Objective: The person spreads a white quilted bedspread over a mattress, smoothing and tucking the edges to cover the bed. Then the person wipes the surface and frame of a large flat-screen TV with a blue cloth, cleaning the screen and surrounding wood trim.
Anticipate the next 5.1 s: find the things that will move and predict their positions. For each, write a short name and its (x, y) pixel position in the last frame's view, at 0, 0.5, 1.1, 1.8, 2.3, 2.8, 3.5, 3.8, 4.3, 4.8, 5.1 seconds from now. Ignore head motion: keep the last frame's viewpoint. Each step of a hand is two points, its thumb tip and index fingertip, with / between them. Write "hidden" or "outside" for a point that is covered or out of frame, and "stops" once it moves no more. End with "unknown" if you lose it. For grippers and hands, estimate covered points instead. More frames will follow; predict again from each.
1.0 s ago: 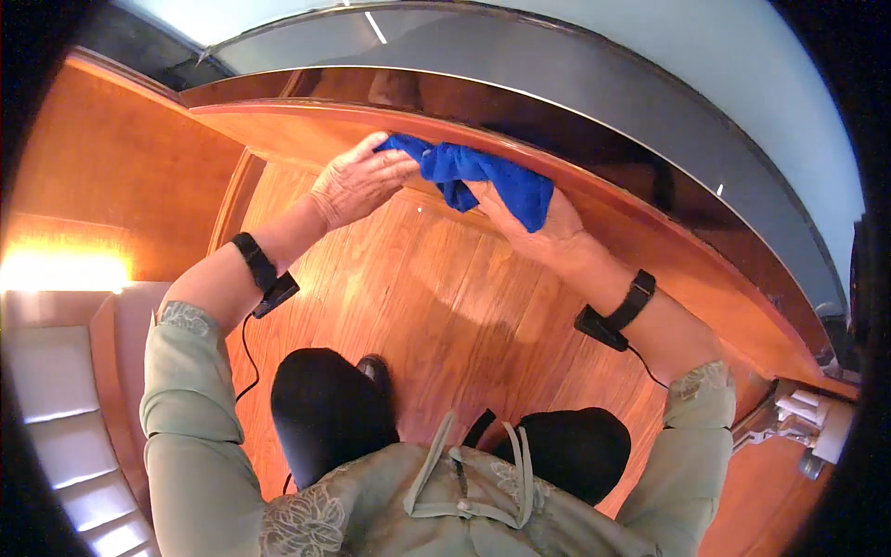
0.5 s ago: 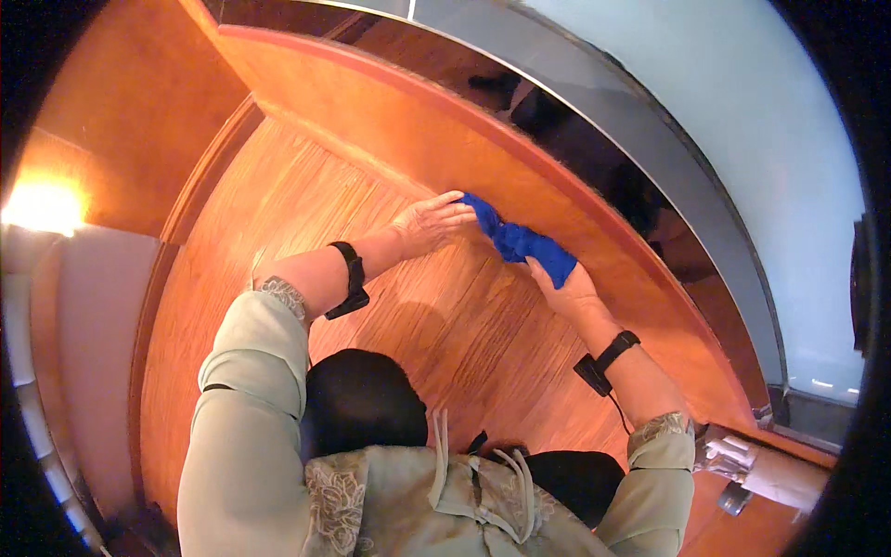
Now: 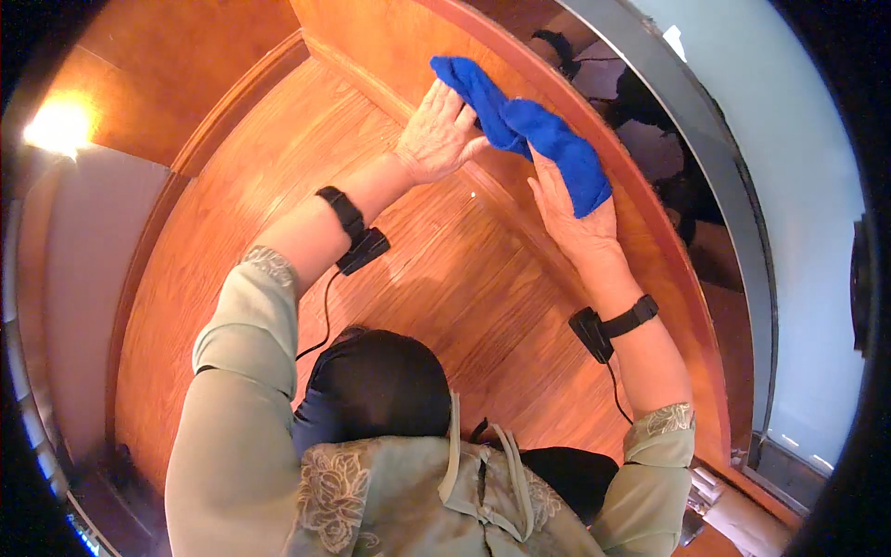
blue cleaning cloth: (522, 125) (508, 175) (611, 116) outside (618, 82) (512, 67) (506, 190) (443, 70) (467, 156) outside outside
left hand: (492, 146)/(486, 97) (478, 184)/(469, 138) (593, 127)/(577, 60) outside (572, 96)/(589, 58) (494, 76)/(478, 27) (492, 198)/(485, 161) (433, 83)/(426, 69) (465, 145)/(461, 133) outside (513, 10)/outside
right hand: (530, 181)/(531, 139) (529, 217)/(530, 184) (621, 192)/(668, 145) (550, 32)/outside (656, 147)/(669, 96) (547, 124)/(526, 67) (532, 216)/(521, 184) (445, 100)/(430, 59) (489, 179)/(469, 144) (448, 24)/outside (537, 42)/outside

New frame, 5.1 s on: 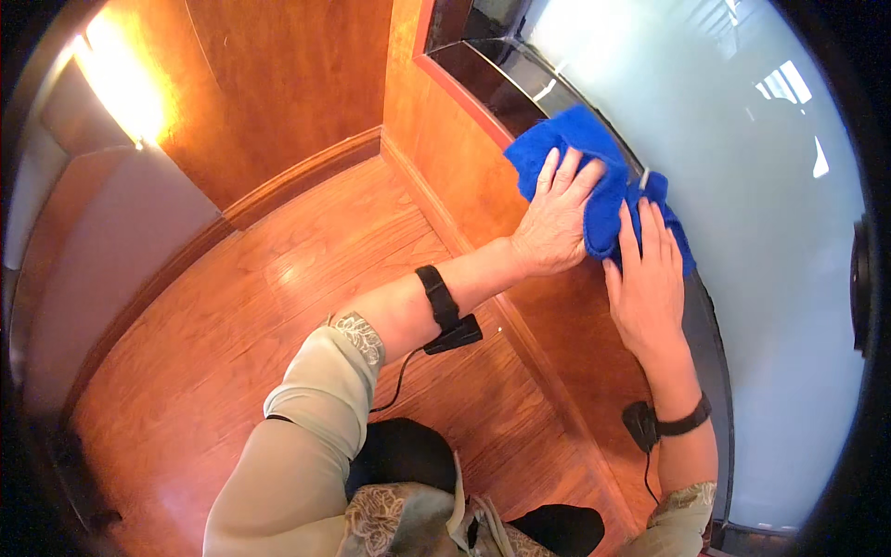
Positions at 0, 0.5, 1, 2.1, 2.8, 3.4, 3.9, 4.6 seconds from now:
blue cleaning cloth: (607, 192) (511, 76) (493, 120) (518, 283) (556, 169) (678, 323) (647, 274) (658, 311)
left hand: (606, 218)/(605, 174) (508, 76)/(510, 46) (470, 133)/(468, 114) (512, 270)/(503, 262) (552, 167)/(546, 131) (652, 343)/(678, 307) (617, 265)/(646, 243) (619, 317)/(647, 296)
right hand: (616, 254)/(626, 198) (522, 108)/(526, 68) (502, 154)/(489, 113) (528, 307)/(526, 278) (556, 220)/(571, 187) (670, 357)/(697, 338) (638, 316)/(664, 289) (650, 339)/(673, 322)

